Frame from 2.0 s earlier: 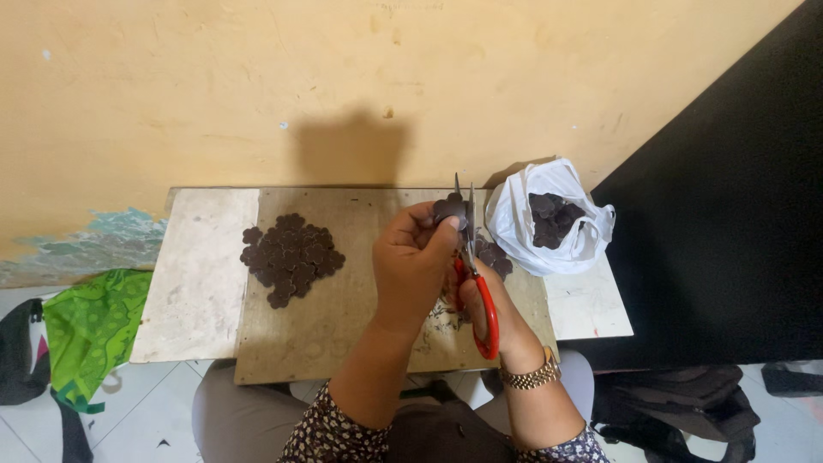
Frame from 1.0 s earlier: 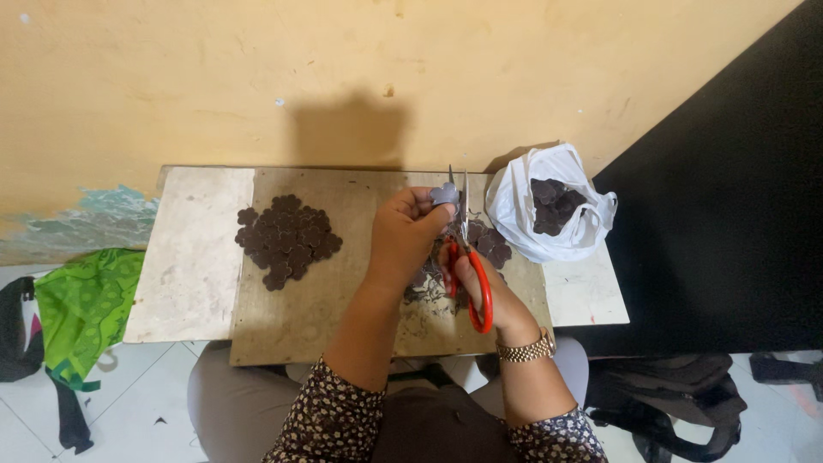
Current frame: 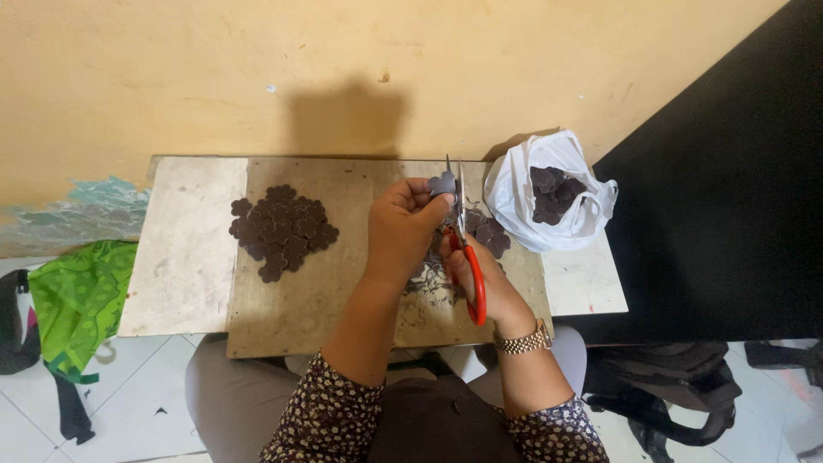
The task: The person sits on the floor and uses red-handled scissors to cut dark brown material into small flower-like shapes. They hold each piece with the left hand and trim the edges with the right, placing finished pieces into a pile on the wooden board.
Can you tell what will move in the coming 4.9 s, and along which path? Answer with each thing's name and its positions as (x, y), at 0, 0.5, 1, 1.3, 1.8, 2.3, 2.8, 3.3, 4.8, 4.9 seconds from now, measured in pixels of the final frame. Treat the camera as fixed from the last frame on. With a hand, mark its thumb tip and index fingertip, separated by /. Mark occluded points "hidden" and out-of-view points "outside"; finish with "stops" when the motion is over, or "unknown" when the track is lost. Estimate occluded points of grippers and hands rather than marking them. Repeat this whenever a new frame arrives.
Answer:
red-handled scissors: (460, 238) (461, 239) (465, 247) (466, 257) (470, 265) (474, 266) (480, 269) (479, 280) (494, 301) (494, 301)
dark brown flower-shaped piece: (442, 185) (441, 187) (444, 195) (450, 210) (452, 217) (460, 221) (469, 223) (462, 230) (480, 266) (481, 266)
left hand: (445, 199)/(441, 189) (443, 198)/(439, 189) (447, 207)/(443, 200) (452, 222)/(448, 212) (456, 229)/(452, 221) (459, 227)/(457, 224) (465, 233)/(463, 229) (461, 238)/(458, 233) (476, 272)/(475, 264) (475, 268)/(475, 264)
right hand: (450, 252)/(444, 258) (457, 253)/(446, 262) (460, 256)/(450, 269) (457, 274)/(451, 279) (469, 276)/(454, 286) (469, 286)/(454, 285) (481, 292)/(451, 281) (484, 303)/(460, 300) (497, 332)/(460, 299) (497, 332)/(459, 301)

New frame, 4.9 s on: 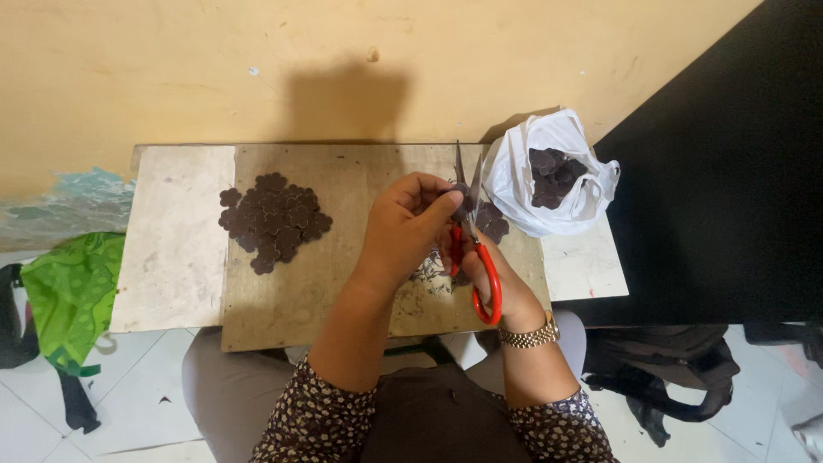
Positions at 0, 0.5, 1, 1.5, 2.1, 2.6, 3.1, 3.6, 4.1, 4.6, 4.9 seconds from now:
red-handled scissors: (472, 233) (467, 236) (467, 244) (467, 241) (470, 239) (468, 239) (468, 237) (469, 247) (469, 250) stops
dark brown flower-shaped piece: (458, 195) (453, 197) (452, 204) (453, 201) (462, 204) (454, 203) (452, 200) (455, 209) (455, 213) stops
left hand: (452, 197)/(452, 195) (447, 196)/(447, 194) (443, 203)/(442, 201) (446, 199)/(445, 196) (453, 202)/(451, 205) (445, 198)/(446, 198) (445, 194)/(445, 194) (448, 203)/(448, 204) (449, 206)/(449, 207) (447, 210)/(447, 211) (444, 212)/(445, 209)
right hand: (473, 259)/(436, 238) (475, 261)/(440, 257) (469, 271)/(450, 270) (478, 265)/(445, 262) (470, 256)/(450, 259) (467, 256)/(454, 264) (465, 252)/(454, 264) (468, 264)/(447, 268) (469, 263)/(450, 275) (467, 274)/(461, 284) (467, 269)/(462, 284)

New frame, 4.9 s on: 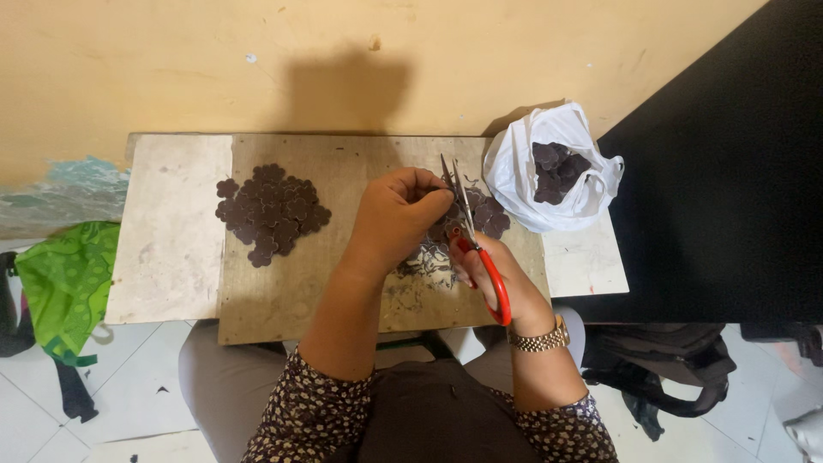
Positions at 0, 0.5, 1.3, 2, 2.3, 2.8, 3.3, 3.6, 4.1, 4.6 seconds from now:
red-handled scissors: (471, 239) (472, 243) (502, 275) (515, 238) (512, 233) (505, 239) (508, 239) (509, 242) (504, 245) (511, 236)
left hand: (445, 196)/(445, 193) (441, 200)/(440, 196) (432, 239)/(430, 230) (378, 249)/(316, 219) (441, 261)/(410, 208) (426, 204)/(399, 178) (428, 205)/(409, 183) (428, 206)/(412, 185) (419, 204)/(407, 187) (426, 198)/(415, 180)
right hand: (468, 252)/(462, 269) (470, 256)/(463, 272) (477, 272)/(473, 286) (493, 233)/(487, 256) (490, 224)/(482, 247) (484, 226)/(477, 250) (488, 227)/(480, 251) (487, 229)/(479, 251) (484, 231)/(476, 253) (491, 225)/(483, 247)

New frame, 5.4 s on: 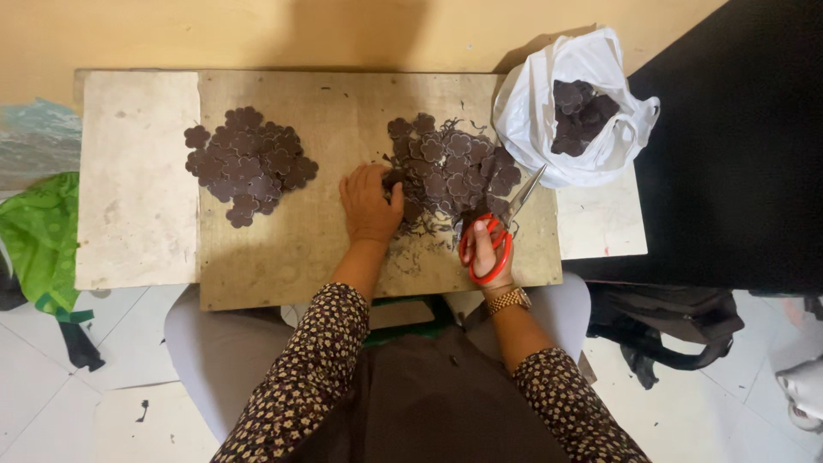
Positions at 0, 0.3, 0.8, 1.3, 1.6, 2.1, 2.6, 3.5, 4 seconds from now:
red-handled scissors: (503, 224) (495, 224) (492, 217) (492, 223) (492, 222) (497, 220) (502, 219) (554, 175) (566, 187)
dark brown flower-shaped piece: (391, 179) (382, 179) (379, 174) (380, 183) (380, 184) (379, 187) (406, 187) (478, 200) (486, 201)
left hand: (404, 175)/(389, 155) (393, 176)/(378, 156) (390, 167)/(375, 144) (390, 171)/(380, 158) (391, 172)/(383, 161) (391, 177)/(383, 165) (412, 184)/(410, 168) (466, 209)/(463, 196) (458, 211)/(455, 178)
right hand: (479, 212)/(470, 237) (470, 212)/(461, 237) (467, 201)/(458, 225) (465, 198)/(455, 227) (463, 198)/(455, 224) (468, 201)/(460, 228) (469, 204)/(462, 218) (503, 200)/(499, 189) (500, 203)/(519, 193)

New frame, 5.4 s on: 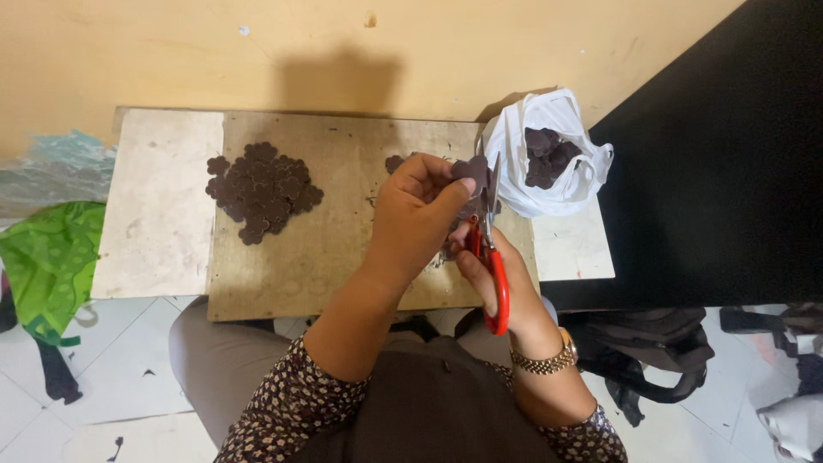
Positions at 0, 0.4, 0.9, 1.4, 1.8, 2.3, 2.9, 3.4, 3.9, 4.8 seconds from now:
dark brown flower-shaped piece: (471, 174) (476, 176) (474, 177) (478, 175) (471, 180) (467, 182) (469, 186) (466, 188) (469, 193) (489, 205)
left hand: (468, 183)/(456, 182) (473, 187)/(462, 189) (474, 187)/(461, 186) (472, 188)/(464, 178) (464, 189)/(463, 177) (464, 193)/(445, 148) (468, 196)/(447, 153) (466, 196)/(444, 153) (468, 205)/(454, 178) (488, 217)/(474, 222)
right hand: (459, 254)/(457, 241) (476, 259)/(452, 233) (475, 249)/(456, 246) (494, 260)/(450, 246) (493, 255)/(457, 242) (488, 266)/(452, 244) (485, 268)/(465, 265) (487, 270)/(475, 272) (489, 273)/(457, 262) (497, 265)/(468, 261)

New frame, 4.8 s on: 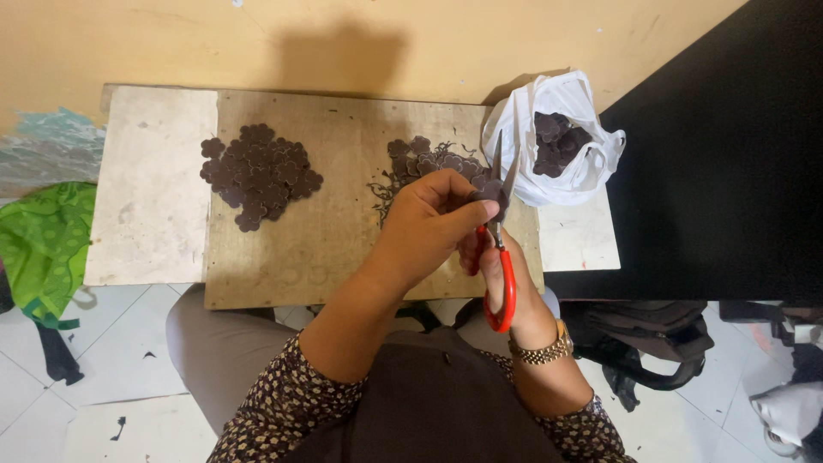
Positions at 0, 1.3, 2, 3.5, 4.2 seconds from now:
dark brown flower-shaped piece: (490, 194) (467, 193) (469, 198) (470, 186) (477, 189)
left hand: (489, 207)/(475, 211) (469, 194)/(465, 197) (473, 202)/(466, 206) (469, 195)/(470, 185) (482, 190)/(477, 197)
right hand: (498, 256)/(467, 252) (497, 260)/(460, 255) (503, 268)/(469, 264) (503, 252)/(481, 263) (497, 259)/(471, 259)

